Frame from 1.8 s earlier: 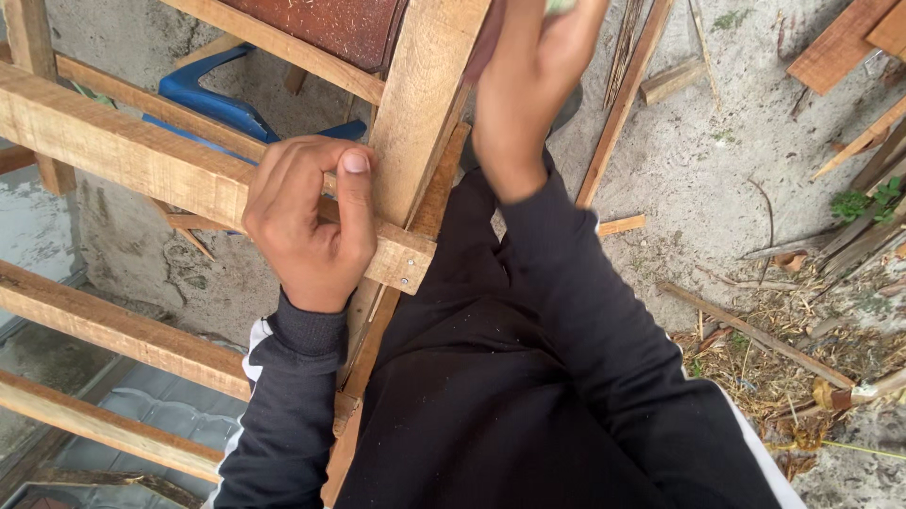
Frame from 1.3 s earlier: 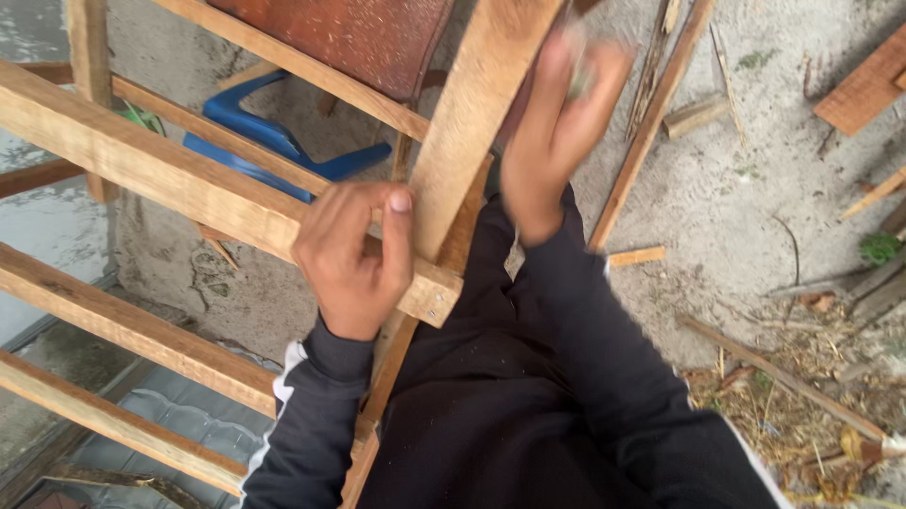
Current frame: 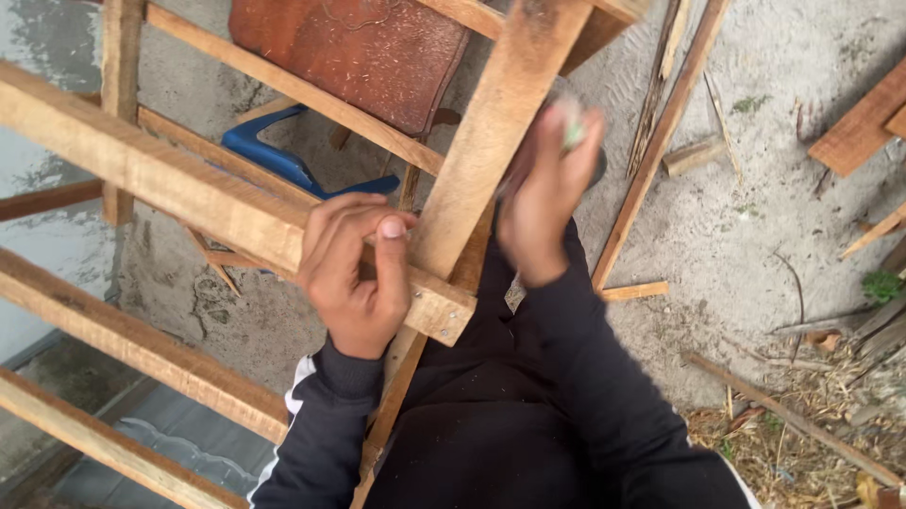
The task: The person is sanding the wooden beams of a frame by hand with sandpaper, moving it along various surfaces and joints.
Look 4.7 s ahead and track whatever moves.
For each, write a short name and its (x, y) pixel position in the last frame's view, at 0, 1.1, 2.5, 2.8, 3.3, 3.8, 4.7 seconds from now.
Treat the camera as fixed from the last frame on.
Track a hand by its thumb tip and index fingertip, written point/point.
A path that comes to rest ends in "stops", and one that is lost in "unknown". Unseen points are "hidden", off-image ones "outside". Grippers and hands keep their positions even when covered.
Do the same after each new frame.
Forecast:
folded reddish-brown sandpaper: (555, 127) (531, 185) (516, 291) (478, 293) (450, 309) (420, 343) (454, 302)
left hand: (393, 212)/(399, 218) (380, 203)/(380, 213) (353, 295)/(361, 278) (340, 358)/(343, 347) (324, 354)/(326, 352) (333, 357)/(336, 352) (329, 359)/(335, 358)
right hand: (561, 97)/(559, 113) (548, 165)/(544, 181) (509, 302)/(521, 295) (452, 315)/(464, 310) (460, 293)/(465, 287) (409, 355)/(450, 325) (460, 310)/(470, 300)

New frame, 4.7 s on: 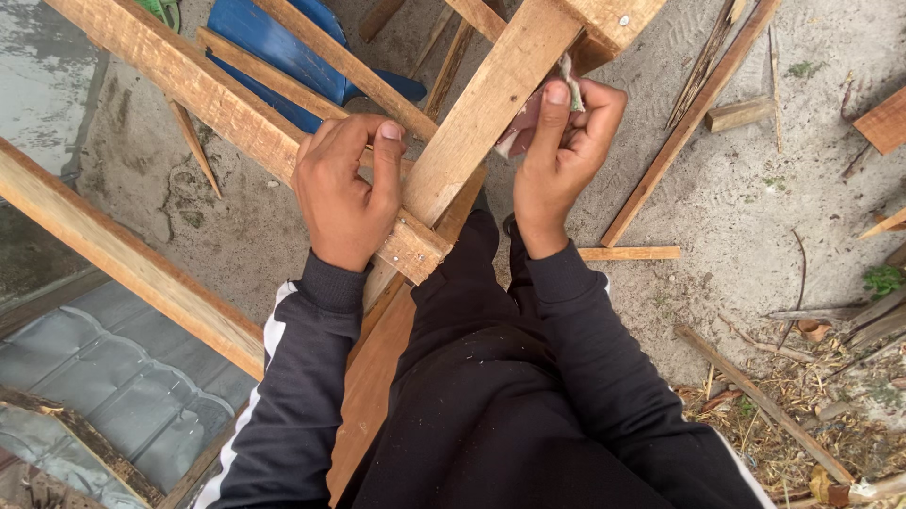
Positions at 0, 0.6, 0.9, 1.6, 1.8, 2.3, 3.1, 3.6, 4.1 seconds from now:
folded reddish-brown sandpaper: (535, 113) (505, 147) (507, 147) (524, 124) (550, 93) (520, 133) (454, 221) (486, 176) (407, 216)
left hand: (394, 121)/(394, 137) (397, 112)/(399, 127) (395, 113)/(399, 127) (403, 119)/(399, 132) (399, 119)/(394, 135) (396, 115)/(392, 127) (376, 130)/(379, 143) (376, 143)/(385, 141) (335, 168)/(349, 138)
right hand: (543, 119)/(551, 119) (544, 92)/(540, 115) (536, 101)/(536, 131) (555, 100)/(549, 115) (581, 79)/(575, 105) (545, 104)/(545, 126) (478, 172)/(487, 182) (493, 165)/(494, 178) (414, 217)/(415, 215)

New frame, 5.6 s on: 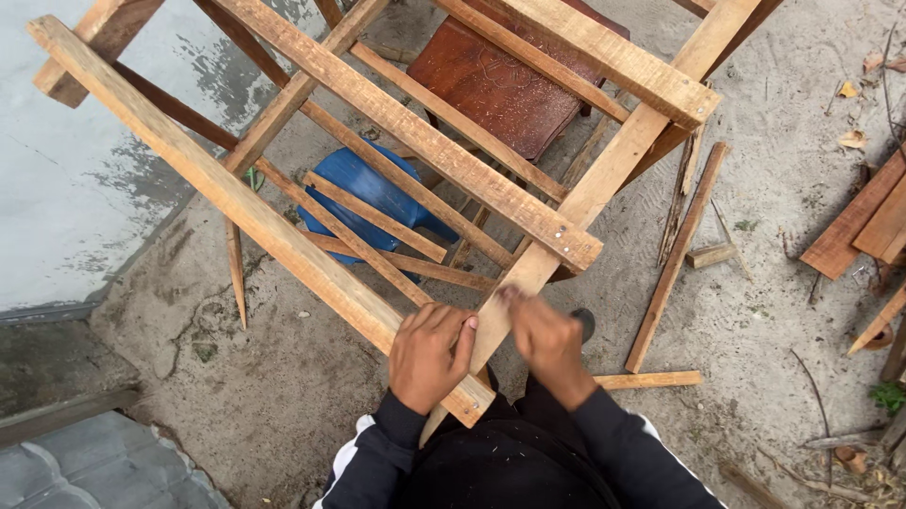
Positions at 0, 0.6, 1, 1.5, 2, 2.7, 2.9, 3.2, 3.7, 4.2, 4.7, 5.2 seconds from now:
folded reddish-brown sandpaper: (507, 296) (536, 244) (542, 260) (549, 281) (519, 337) (546, 305) (543, 304) (540, 308) (517, 336) (513, 352) (550, 330) (541, 342)
right hand: (521, 296)/(516, 292) (529, 267)/(528, 264) (538, 288)/(538, 282) (559, 283)/(557, 290) (542, 304)/(540, 314) (553, 297)/(542, 300) (556, 289)/(542, 304) (549, 307)/(530, 321) (538, 308)/(518, 312) (524, 332)/(515, 339) (550, 322)/(537, 334) (552, 328)/(538, 340)

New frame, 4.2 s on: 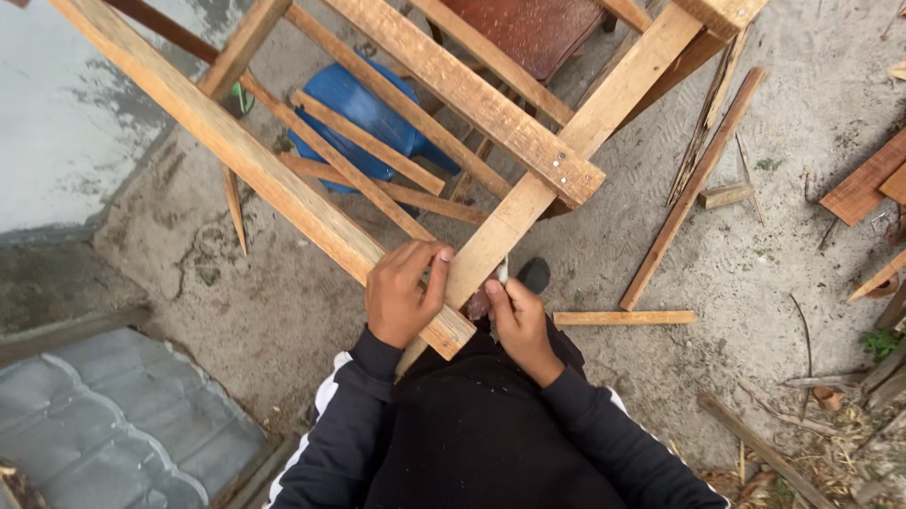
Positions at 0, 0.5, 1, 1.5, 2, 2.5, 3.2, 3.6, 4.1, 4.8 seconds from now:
folded reddish-brown sandpaper: (487, 293) (526, 269) (518, 282) (519, 267) (427, 244) (401, 220) (358, 171) (365, 185) (356, 196) (331, 162)
left hand: (448, 253)/(445, 256) (454, 260)/(448, 258) (447, 256)/(447, 252) (437, 252)/(432, 251) (418, 235)/(412, 235) (304, 148)/(305, 150) (271, 109)/(282, 115) (233, 86)/(254, 92) (235, 89)/(247, 98) (229, 78)/(241, 91)
right hand: (499, 271)/(490, 280) (527, 261)/(513, 274) (529, 268)/(515, 281) (521, 260)/(513, 274) (428, 257)/(443, 252) (394, 219)/(409, 226) (335, 146)/(346, 169) (338, 156)/(354, 187) (333, 162)/(336, 213) (306, 128)/(333, 179)

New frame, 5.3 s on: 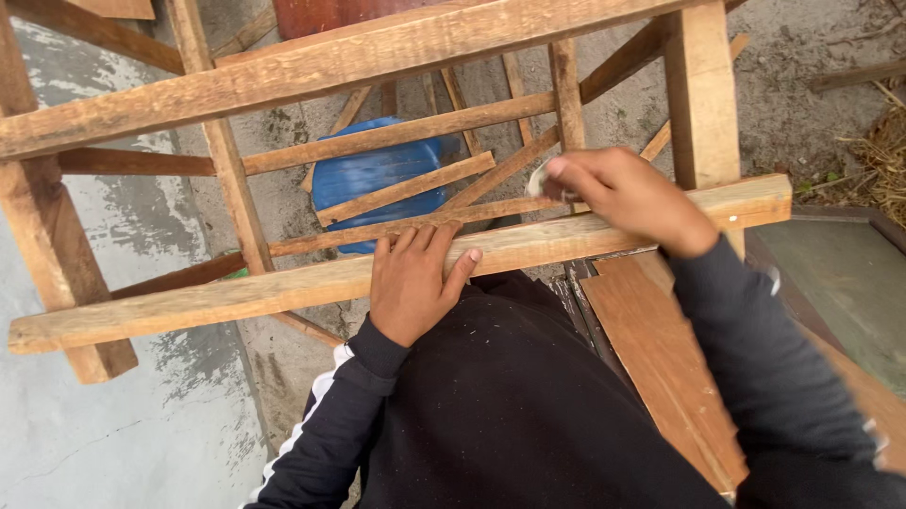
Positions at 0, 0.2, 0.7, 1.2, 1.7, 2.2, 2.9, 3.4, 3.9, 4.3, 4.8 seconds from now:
folded reddish-brown sandpaper: (549, 181) (670, 260) (634, 198) (618, 199) (597, 202) (646, 254) (616, 266) (588, 260) (559, 254) (527, 260) (594, 269)
left hand: (474, 251)/(453, 230) (482, 248)/(463, 232) (495, 274)/(524, 228) (488, 290)/(516, 234) (489, 289)/(517, 231) (493, 290)/(521, 233) (480, 284)/(512, 235) (475, 290)/(504, 239) (479, 288)/(510, 239) (480, 288)/(510, 242) (469, 278)/(516, 248)
right hand: (562, 168)/(555, 189) (714, 250)/(663, 248) (675, 251)/(636, 190) (678, 266)/(622, 185) (676, 281)/(614, 199) (713, 299)/(674, 203) (701, 302)/(646, 208) (718, 311)/(682, 209) (660, 290)/(589, 212) (650, 287)/(576, 206) (676, 305)/(611, 216)

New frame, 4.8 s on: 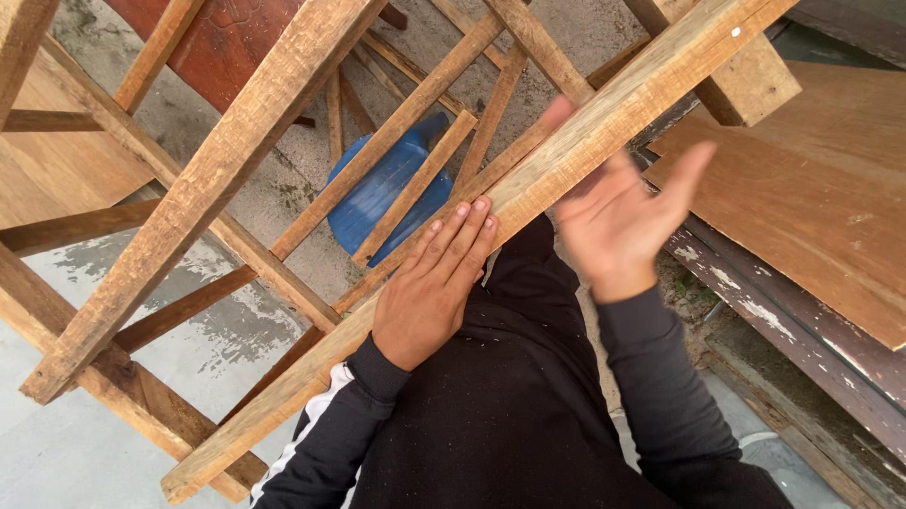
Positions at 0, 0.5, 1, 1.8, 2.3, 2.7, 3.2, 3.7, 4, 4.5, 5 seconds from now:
folded reddish-brown sandpaper: (583, 184) (596, 177) (497, 246) (514, 184) (493, 180) (524, 211) (502, 227) (496, 213) (480, 205) (501, 164) (473, 179)
left hand: (469, 267)/(491, 215) (487, 276)/(486, 216) (490, 275)/(485, 214) (502, 274)/(496, 218) (469, 261)/(462, 221) (463, 270)/(459, 234) (456, 272)/(456, 239) (456, 272)/(458, 240) (456, 278)/(453, 242) (444, 282)/(432, 247) (455, 281)/(441, 233)
right hand: (690, 167)/(567, 122) (692, 159)/(577, 111) (617, 173)/(503, 155) (606, 157)/(512, 158) (520, 190)/(492, 186) (530, 176)/(495, 164) (563, 181)/(474, 179) (508, 193)/(489, 167) (534, 189)/(461, 182) (578, 165)/(487, 158) (563, 172)/(490, 162)

